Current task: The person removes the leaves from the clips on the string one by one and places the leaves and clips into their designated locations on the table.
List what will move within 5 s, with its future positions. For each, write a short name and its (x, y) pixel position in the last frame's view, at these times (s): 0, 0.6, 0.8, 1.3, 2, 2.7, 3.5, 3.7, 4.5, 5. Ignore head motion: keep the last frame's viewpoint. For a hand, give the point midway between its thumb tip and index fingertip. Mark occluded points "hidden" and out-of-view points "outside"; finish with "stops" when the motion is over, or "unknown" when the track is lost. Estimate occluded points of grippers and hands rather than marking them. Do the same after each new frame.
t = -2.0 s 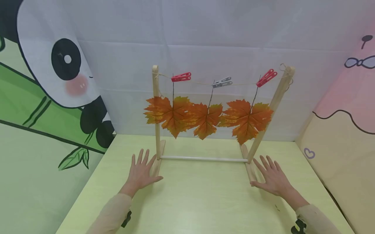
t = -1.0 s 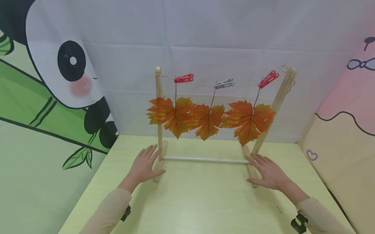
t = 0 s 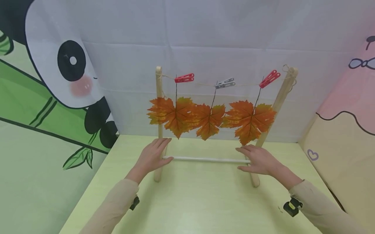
left hand: (167, 148) (170, 140) (171, 136) (174, 127) (177, 110) (172, 93) stops
right hand: (231, 158) (227, 151) (226, 149) (223, 145) (219, 143) (217, 141) (204, 121) (202, 115) (192, 79) (186, 75)

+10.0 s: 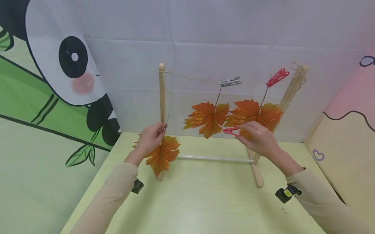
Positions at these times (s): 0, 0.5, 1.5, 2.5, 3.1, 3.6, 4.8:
orange maple leaf: (162, 154) (153, 166) (140, 185) (136, 188) (136, 189) (138, 191) (137, 195)
red clothespin: (231, 131) (235, 143) (242, 156) (246, 166) (246, 170) (245, 174) (244, 181)
left hand: (162, 131) (155, 140) (143, 154) (139, 160) (139, 161) (139, 164) (142, 173)
right hand: (232, 133) (234, 144) (240, 157) (244, 167) (243, 171) (244, 176) (243, 183)

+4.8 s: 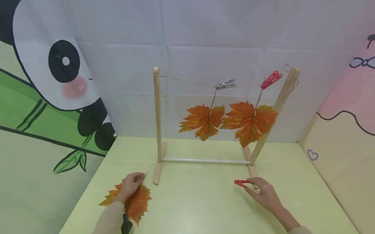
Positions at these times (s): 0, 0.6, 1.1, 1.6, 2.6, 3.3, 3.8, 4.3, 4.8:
left hand: (139, 177) (140, 178) (139, 176) (141, 175) (143, 177) (144, 175) (150, 169) (156, 158) (161, 149)
right hand: (240, 185) (241, 186) (242, 186) (242, 187) (243, 190) (242, 190) (243, 190) (246, 185) (244, 174)

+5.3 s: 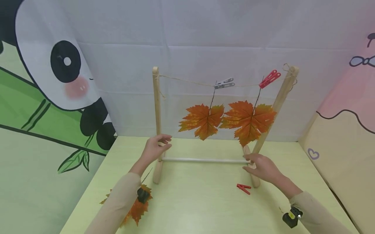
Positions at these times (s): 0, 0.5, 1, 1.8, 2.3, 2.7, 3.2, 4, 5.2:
orange maple leaf: (204, 120) (204, 120) (204, 120) (204, 120) (204, 120) (204, 120) (211, 126) (212, 128) (212, 129)
left hand: (167, 141) (176, 131) (188, 123) (202, 106) (205, 99) (207, 98) (210, 102) (211, 104) (210, 106)
right hand: (238, 163) (235, 155) (231, 147) (220, 129) (218, 121) (217, 113) (218, 100) (222, 80) (220, 88)

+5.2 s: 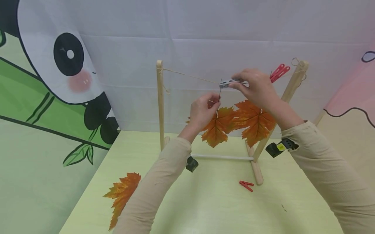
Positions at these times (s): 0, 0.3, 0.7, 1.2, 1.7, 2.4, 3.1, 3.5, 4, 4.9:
orange maple leaf: (218, 126) (217, 127) (214, 130) (209, 133) (205, 138) (196, 149) (187, 163) (181, 171) (174, 182) (168, 196)
gray clothespin: (229, 84) (229, 81) (229, 78) (229, 81) (232, 91) (235, 107) (237, 122) (238, 132) (240, 147) (242, 159)
left hand: (215, 102) (214, 103) (211, 106) (207, 110) (203, 116) (195, 125) (185, 137) (181, 144) (174, 153) (170, 164)
right hand: (226, 84) (226, 81) (227, 78) (226, 82) (228, 91) (229, 107) (233, 123) (234, 134) (236, 147) (237, 160)

